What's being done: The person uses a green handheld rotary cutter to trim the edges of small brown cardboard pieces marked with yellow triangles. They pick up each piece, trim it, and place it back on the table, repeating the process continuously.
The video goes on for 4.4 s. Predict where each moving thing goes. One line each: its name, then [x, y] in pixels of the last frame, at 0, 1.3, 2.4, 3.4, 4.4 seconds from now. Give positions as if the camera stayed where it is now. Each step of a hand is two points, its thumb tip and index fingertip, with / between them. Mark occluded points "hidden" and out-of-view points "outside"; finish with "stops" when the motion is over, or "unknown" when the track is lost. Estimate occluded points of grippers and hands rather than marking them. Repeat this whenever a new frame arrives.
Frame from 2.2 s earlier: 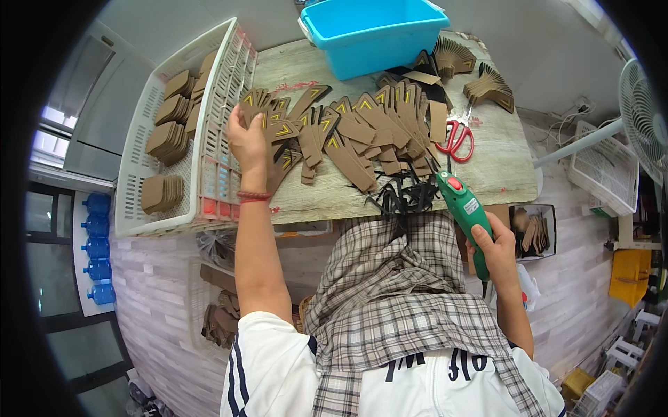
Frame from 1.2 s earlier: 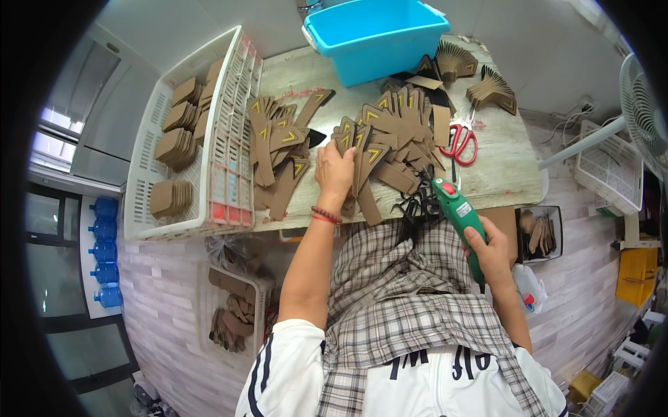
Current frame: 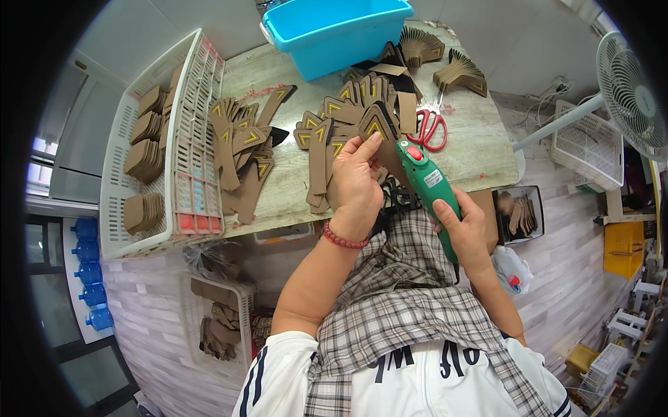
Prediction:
green handheld rotary cutter: [431, 188] [438, 188] [435, 203] [432, 195] [421, 193]
brown piece with yellow triangle: [384, 144] [368, 167] [356, 160] [233, 140] [225, 164]
brown piece with yellow triangle: [318, 156] [318, 156] [318, 156] [318, 156] [336, 153]
left hand: [375, 135]/[366, 135] [368, 149]/[373, 144] [359, 153]/[358, 153] [242, 132]/[233, 122] [326, 138]/[320, 135]
right hand: [435, 202]/[434, 187] [442, 205]/[441, 191] [441, 217]/[439, 205] [439, 210]/[434, 203] [426, 209]/[426, 197]

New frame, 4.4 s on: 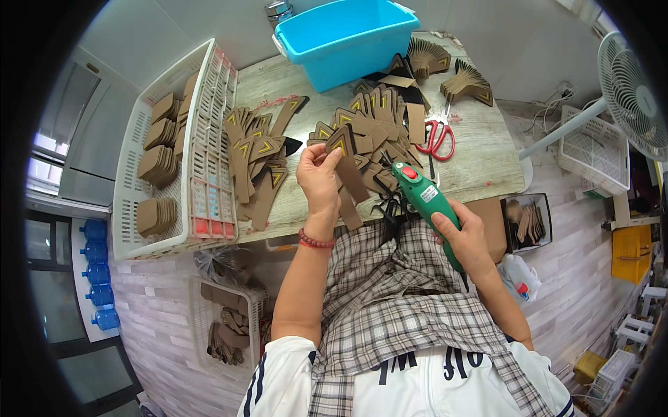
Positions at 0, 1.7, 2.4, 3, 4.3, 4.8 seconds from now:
green handheld rotary cutter: [429, 201] [442, 197] [441, 210] [438, 214] [432, 204] [438, 197]
brown piece with yellow triangle: [347, 163] [379, 180] [365, 170] [364, 178] [244, 183] [244, 183]
brown piece with yellow triangle: hidden hidden hidden hidden [364, 160] [375, 170]
left hand: [337, 149]/[331, 146] [379, 163]/[382, 159] [370, 164]/[369, 162] [370, 172]/[370, 170] [358, 150]/[359, 143] unknown
right hand: [433, 216]/[433, 205] [446, 214]/[445, 199] [448, 226]/[446, 212] [446, 229]/[443, 215] [439, 220]/[438, 208] [443, 215]/[443, 203]

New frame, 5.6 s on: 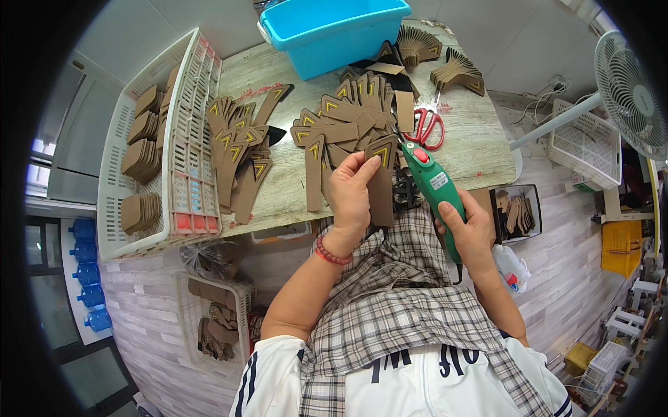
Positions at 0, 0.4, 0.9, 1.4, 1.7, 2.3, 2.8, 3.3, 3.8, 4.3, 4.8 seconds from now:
green handheld rotary cutter: [436, 187] [435, 190] [434, 198] [430, 206] [429, 207] [435, 191] [426, 208] [424, 210] [431, 190] [418, 203] [418, 203]
brown piece with yellow triangle: [381, 175] [370, 173] [358, 164] [351, 169] [351, 171] [353, 177] [349, 172] [350, 177] [320, 162] [349, 145] [340, 145]
left hand: [375, 159]/[377, 154] [366, 156]/[371, 151] [357, 154]/[360, 152] [356, 160]/[354, 159] [357, 165]/[355, 163] [361, 170]/[360, 171] [357, 163]/[355, 165] [358, 169]/[358, 171] [318, 138]/[317, 136] [356, 175]/[358, 171] [365, 164]/[365, 163]
right hand: [440, 204]/[440, 188] [439, 207]/[439, 192] [440, 215]/[437, 200] [440, 223]/[437, 209] [440, 224]/[436, 211] [441, 209]/[438, 198] [437, 225]/[435, 210] [435, 225]/[431, 213] [438, 206]/[434, 197] [426, 219]/[426, 207] [425, 221]/[426, 209]

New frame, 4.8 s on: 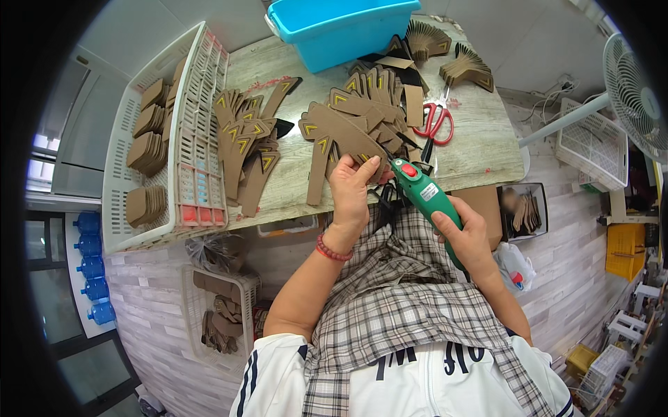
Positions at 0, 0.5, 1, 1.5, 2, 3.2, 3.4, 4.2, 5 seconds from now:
green handheld rotary cutter: [427, 198] [430, 191] [425, 198] [420, 194] [421, 193] [445, 184] [444, 186] [442, 200] [441, 188]
brown piece with yellow triangle: [350, 138] [281, 135] [244, 149] stops
brown piece with yellow triangle: [317, 170] [317, 168] [317, 167] [321, 165] [350, 153] [388, 173] [382, 169] [363, 160] [344, 153]
left hand: [374, 157]/[375, 156] [312, 141]/[315, 140] [324, 156]/[313, 151] [331, 165]/[315, 151] [340, 138]/[342, 132] [381, 156]/[384, 150] [376, 152]/[380, 145] [364, 152]/[364, 148] [342, 135]/[340, 132]
right hand: [434, 216]/[435, 204] [435, 208]/[435, 193] [432, 213]/[432, 200] [427, 210]/[428, 199] [428, 211]/[428, 197] [449, 202]/[449, 185] [448, 203]/[447, 187] [450, 218]/[447, 201] [449, 206]/[445, 193]

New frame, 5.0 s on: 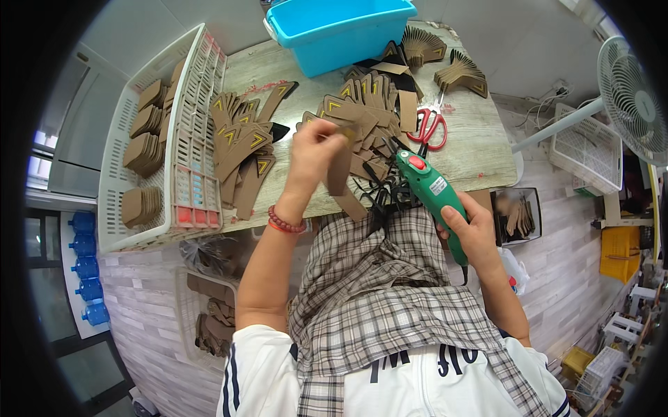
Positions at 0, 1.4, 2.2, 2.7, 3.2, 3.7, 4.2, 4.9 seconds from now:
green handheld rotary cutter: [435, 192] [421, 211] [414, 202] [423, 200] [421, 195] [424, 185] [431, 182] [436, 183]
brown piece with yellow triangle: [340, 156] [341, 147] [345, 153] [258, 160] stops
brown piece with yellow triangle: [331, 135] [331, 135] [331, 135] [331, 135] [336, 131] [373, 134] [392, 150] [379, 173]
left hand: [339, 139]/[337, 135] [365, 164]/[364, 157] [373, 180]/[374, 175] [314, 145]/[300, 153] [313, 126]/[301, 126] [353, 119]/[352, 117] [379, 141]/[376, 141] [375, 151]/[376, 147]
right hand: [443, 209]/[438, 197] [427, 229]/[431, 213] [421, 219]/[424, 204] [428, 217]/[428, 204] [427, 212]/[428, 198] [427, 205]/[433, 188] [434, 202]/[437, 184] [439, 203]/[440, 187]

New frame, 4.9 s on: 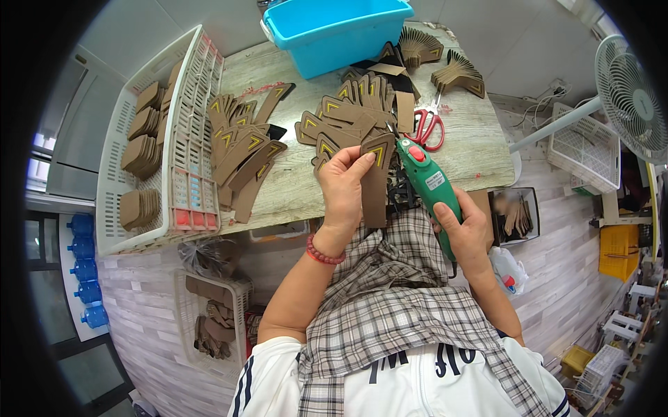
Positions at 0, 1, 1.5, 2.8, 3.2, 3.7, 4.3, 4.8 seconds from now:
green handheld rotary cutter: [432, 185] [433, 198] [433, 204] [417, 207] [416, 209] [411, 201] [417, 201] [410, 203]
brown piece with yellow triangle: [375, 175] [352, 163] [353, 168] [340, 146] [334, 145] [339, 155] [242, 159] [242, 159]
brown piece with yellow triangle: [322, 172] [322, 172] [322, 172] [322, 172] [322, 172] [322, 172] [340, 189] [359, 168]
left hand: [370, 153]/[371, 149] [359, 150]/[356, 150] [363, 159]/[361, 157] [362, 167]/[356, 161] [360, 165]/[351, 160] [365, 178]/[359, 170] [335, 179]/[315, 169] [345, 156]/[347, 154]
right hand: [435, 205]/[436, 188] [440, 217]/[438, 198] [441, 221]/[438, 204] [423, 225]/[425, 210] [422, 227]/[425, 212] [418, 221]/[420, 205] [424, 218]/[425, 207] [416, 221]/[418, 207]

